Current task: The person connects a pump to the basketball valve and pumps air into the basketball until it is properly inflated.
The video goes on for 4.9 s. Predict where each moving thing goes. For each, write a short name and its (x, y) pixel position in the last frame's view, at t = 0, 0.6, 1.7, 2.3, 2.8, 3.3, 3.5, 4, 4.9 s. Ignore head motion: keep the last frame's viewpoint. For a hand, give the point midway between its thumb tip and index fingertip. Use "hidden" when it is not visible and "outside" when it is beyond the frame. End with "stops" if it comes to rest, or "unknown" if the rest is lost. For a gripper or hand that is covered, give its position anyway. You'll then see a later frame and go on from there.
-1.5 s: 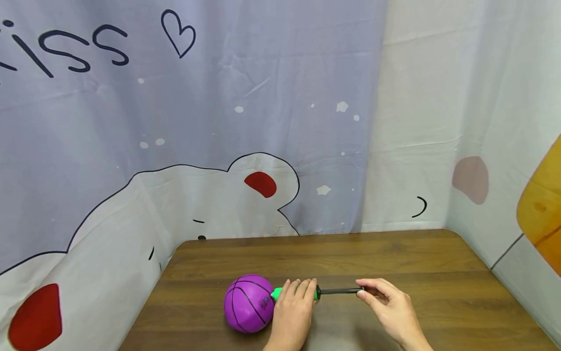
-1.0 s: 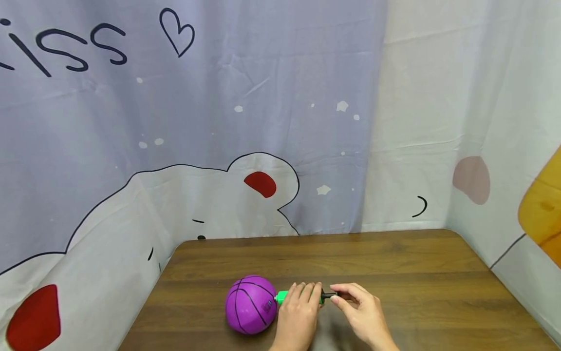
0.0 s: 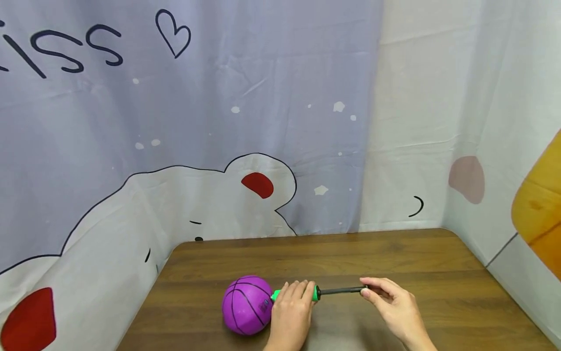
right hand: (355, 282) (325, 290) (349, 284) (321, 290) (332, 285) (359, 277) (353, 279) (325, 288) (331, 287)

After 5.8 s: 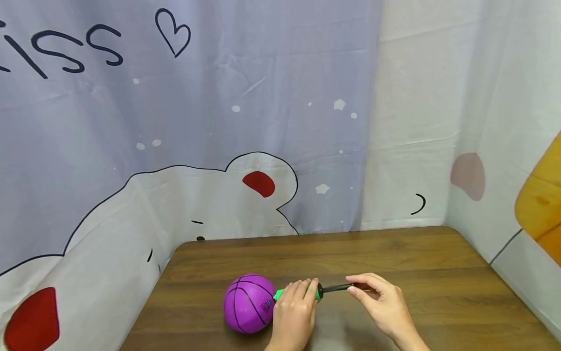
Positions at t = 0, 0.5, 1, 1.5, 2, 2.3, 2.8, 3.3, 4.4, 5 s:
right hand: (343, 281) (321, 288) (344, 283) (347, 281) (322, 288) (324, 288) (357, 279) (344, 283) (350, 279) (339, 282)

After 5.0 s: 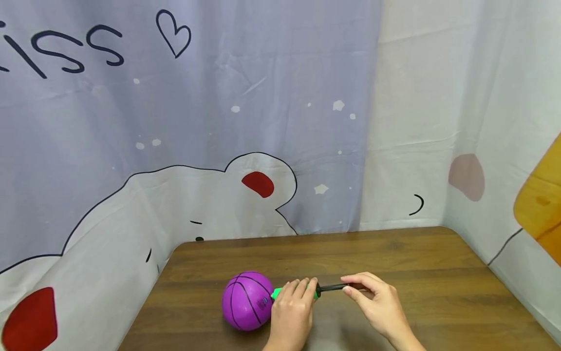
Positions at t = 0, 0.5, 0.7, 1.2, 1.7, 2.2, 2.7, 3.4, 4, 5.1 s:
right hand: (338, 282) (319, 287) (325, 286) (357, 275) (342, 280) (318, 286) (333, 283) (352, 278) (319, 286) (346, 277)

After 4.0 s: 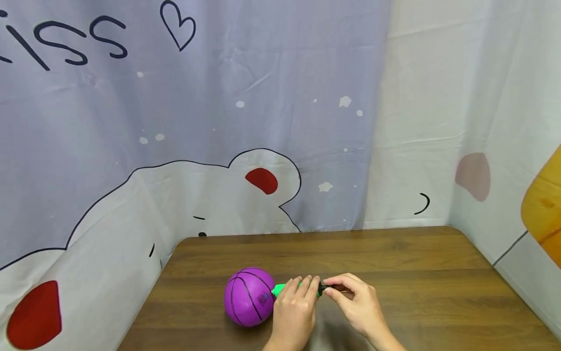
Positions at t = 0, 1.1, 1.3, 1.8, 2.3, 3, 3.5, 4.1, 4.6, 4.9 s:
left hand: (313, 284) (313, 284) (315, 285) (314, 286) (313, 283) (314, 287) (312, 288) (281, 288) (271, 286) (271, 286)
right hand: (323, 285) (350, 277) (336, 281) (323, 288) (355, 277) (324, 288) stops

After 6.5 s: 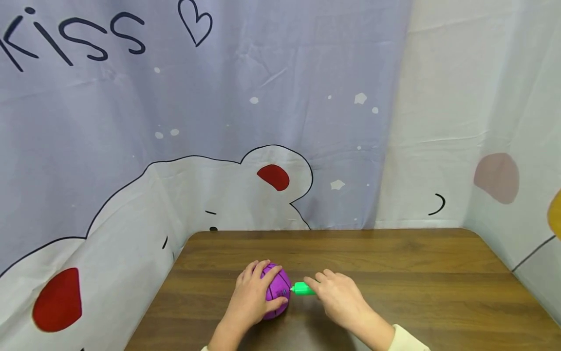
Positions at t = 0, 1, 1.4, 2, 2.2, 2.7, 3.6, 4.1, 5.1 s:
green hand pump with black plunger: (318, 289) (323, 292) (327, 293) (358, 285) (365, 286) (378, 290) (382, 300) (381, 304) (372, 310)
left hand: (282, 281) (283, 284) (282, 284) (279, 280) (279, 281) (278, 280) (276, 277) (267, 273) (224, 270)
right hand: (310, 285) (316, 290) (319, 291) (348, 282) (356, 283) (369, 287) (374, 296) stops

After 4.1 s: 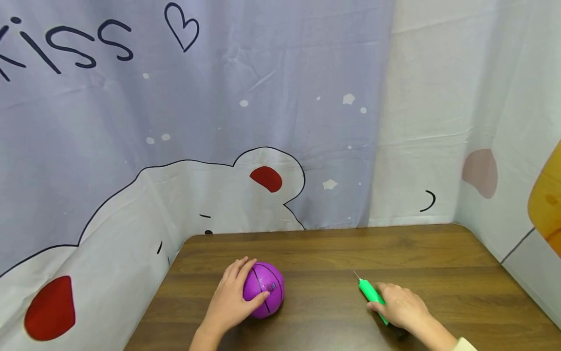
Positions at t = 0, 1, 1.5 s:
left hand: (261, 274) (218, 273) (214, 274)
right hand: (367, 295) (366, 293) (359, 308)

